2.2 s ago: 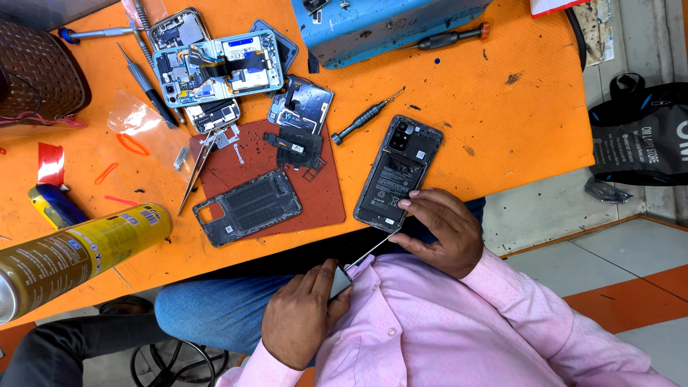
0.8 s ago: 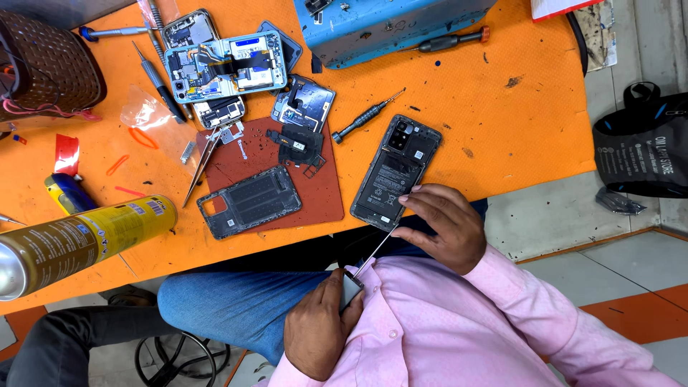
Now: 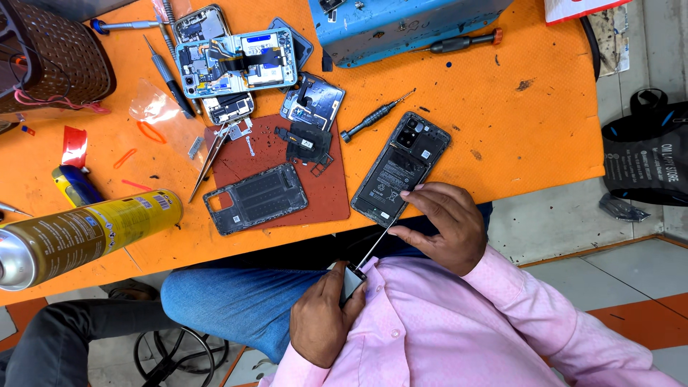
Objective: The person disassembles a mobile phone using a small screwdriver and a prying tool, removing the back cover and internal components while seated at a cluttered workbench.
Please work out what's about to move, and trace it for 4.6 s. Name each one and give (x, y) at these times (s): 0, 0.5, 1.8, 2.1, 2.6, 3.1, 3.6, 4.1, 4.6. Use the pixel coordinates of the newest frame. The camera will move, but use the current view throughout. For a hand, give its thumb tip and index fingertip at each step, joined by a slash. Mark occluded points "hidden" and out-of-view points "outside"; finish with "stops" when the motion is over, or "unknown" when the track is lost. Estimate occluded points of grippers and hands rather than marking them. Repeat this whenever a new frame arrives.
gray handheld tool with thin metal rod: (351, 281) (353, 279) (355, 277) (355, 274) (355, 269) (354, 264) (355, 260) (352, 267) (355, 267)
left hand: (365, 289)/(340, 260) (365, 286)/(341, 260) (370, 282)/(346, 256) (370, 280)/(346, 254) (370, 277)/(345, 248) (370, 271)/(343, 242) (371, 268)/(346, 237) (367, 275)/(344, 246) (369, 273)/(346, 246)
right hand: (392, 229)/(407, 192) (392, 229)/(407, 192) (393, 229)/(404, 192) (392, 228)/(405, 190) (394, 226)/(407, 175) (395, 228)/(427, 142) (398, 225)/(430, 133) stops

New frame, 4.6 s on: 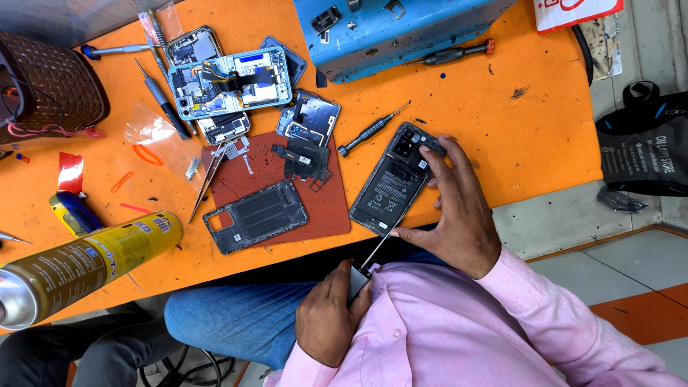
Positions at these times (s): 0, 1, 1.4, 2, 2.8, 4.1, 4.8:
gray handheld tool with thin metal rod: (356, 281) (361, 279) (362, 279) (363, 276) (362, 276) (366, 269) (368, 308)
left hand: (370, 285)/(346, 259) (375, 283)/(351, 258) (376, 284)/(351, 259) (376, 281)/(351, 256) (377, 281)/(351, 256) (382, 273)/(355, 248) (379, 327)/(373, 281)
right hand: (395, 239)/(426, 147) (395, 237)/(426, 148) (395, 237)/(424, 151) (395, 237)/(425, 150) (395, 237)/(425, 150) (398, 232)/(426, 150) (444, 273)/(442, 250)

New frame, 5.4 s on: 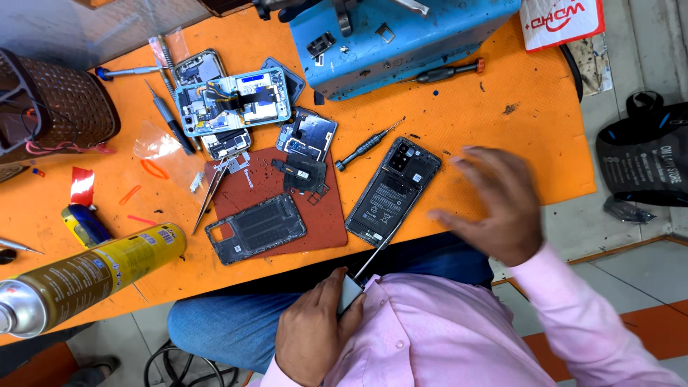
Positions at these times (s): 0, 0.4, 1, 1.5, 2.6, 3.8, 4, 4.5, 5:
gray handheld tool with thin metal rod: (349, 291) (353, 283) (357, 278) (361, 270) (369, 258) (373, 266) (372, 266) (374, 261) (375, 255)
left hand: (362, 298)/(340, 267) (366, 290)/(342, 259) (371, 285)/(346, 254) (373, 277)/(350, 247) (383, 265)/(358, 234) (386, 272)/(359, 243) (387, 271)/(360, 243) (387, 266)/(360, 238) (387, 260)/(362, 234)
right hand: (435, 210)/(460, 160) (405, 222)/(434, 158) (407, 222)/(437, 158) (408, 219)/(440, 154) (411, 212)/(441, 149) stops

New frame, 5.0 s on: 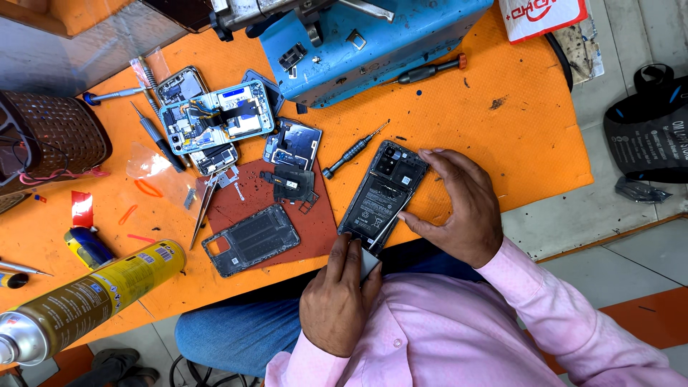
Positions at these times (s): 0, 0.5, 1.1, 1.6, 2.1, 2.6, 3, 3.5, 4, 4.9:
gray handheld tool with thin metal rod: (367, 262) (367, 252) (367, 245) (369, 239) (372, 236) (375, 231) (377, 229) (379, 228) (381, 227) (373, 223)
left hand: (379, 267)/(352, 242) (380, 260)/(355, 232) (382, 253)/(357, 226) (383, 249)/(357, 221) (386, 244)/(361, 216) (390, 240)/(364, 211) (390, 239)/(364, 209) (394, 237)/(366, 207) (393, 238)/(367, 207) (388, 228)/(358, 205)
right hand: (405, 214)/(427, 151) (406, 209)/(431, 147) (405, 205)/(433, 143) (405, 202)/(436, 139) unknown

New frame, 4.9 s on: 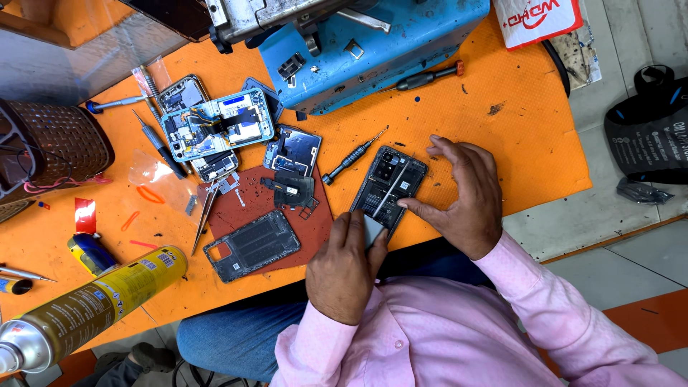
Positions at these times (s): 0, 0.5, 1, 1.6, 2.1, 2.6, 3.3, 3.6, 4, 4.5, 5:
black phone with exposed battery: (385, 201) (383, 201) (383, 201) (383, 201) (373, 210) (382, 218) (383, 215) stops
gray handheld tool with thin metal rod: (370, 229) (365, 267) (361, 312) (310, 347) (308, 334) (315, 325) (372, 298) (381, 291) (385, 283) (388, 280) (390, 278)
left hand: (385, 234)/(355, 211) (385, 279)/(364, 243) (373, 333)/(366, 291) (314, 356)/(323, 328) (314, 340)/(313, 313) (326, 333)/(319, 303) (385, 310)/(369, 273) (393, 302)/(376, 266) (397, 294)/(378, 260) (402, 289)/(381, 258) (404, 287)/(381, 256)
right hand: (402, 202)/(437, 137) (427, 218)/(419, 209) (429, 260)/(435, 246) (560, 145)/(562, 143) (383, 247)/(342, 206) (366, 249)/(360, 186) (456, 231)/(470, 166) (437, 239)/(431, 178) (439, 236)/(432, 176) (438, 230)/(435, 172) (436, 229)/(435, 170)

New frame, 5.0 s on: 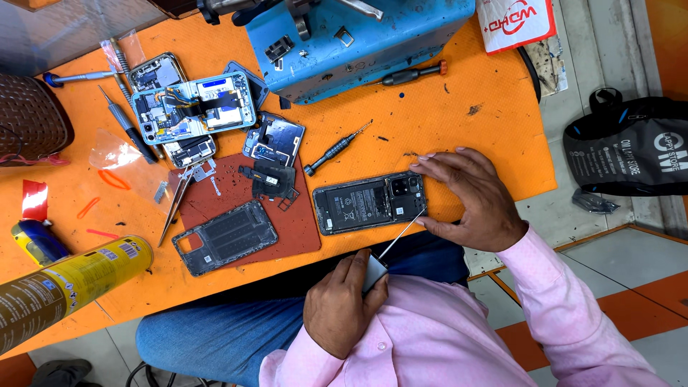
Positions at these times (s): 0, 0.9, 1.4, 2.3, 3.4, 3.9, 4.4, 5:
gray handheld tool with thin metal rod: (373, 271) (371, 276) (372, 271) (375, 267) (376, 269) (378, 265) (380, 259) (370, 316)
left hand: (387, 279)/(365, 249) (385, 284)/(362, 253) (386, 279)/(363, 248) (389, 274)/(364, 246) (389, 276)/(366, 247) (391, 272)/(366, 244) (393, 265)/(367, 238) (380, 337)/(377, 293)
right hand: (419, 221)/(421, 161) (419, 221)/(421, 161) (418, 220)/(420, 162) (417, 218)/(421, 160) (417, 218)/(419, 163) (416, 216)/(421, 161) (413, 216)/(419, 159) (454, 277)/(462, 254)

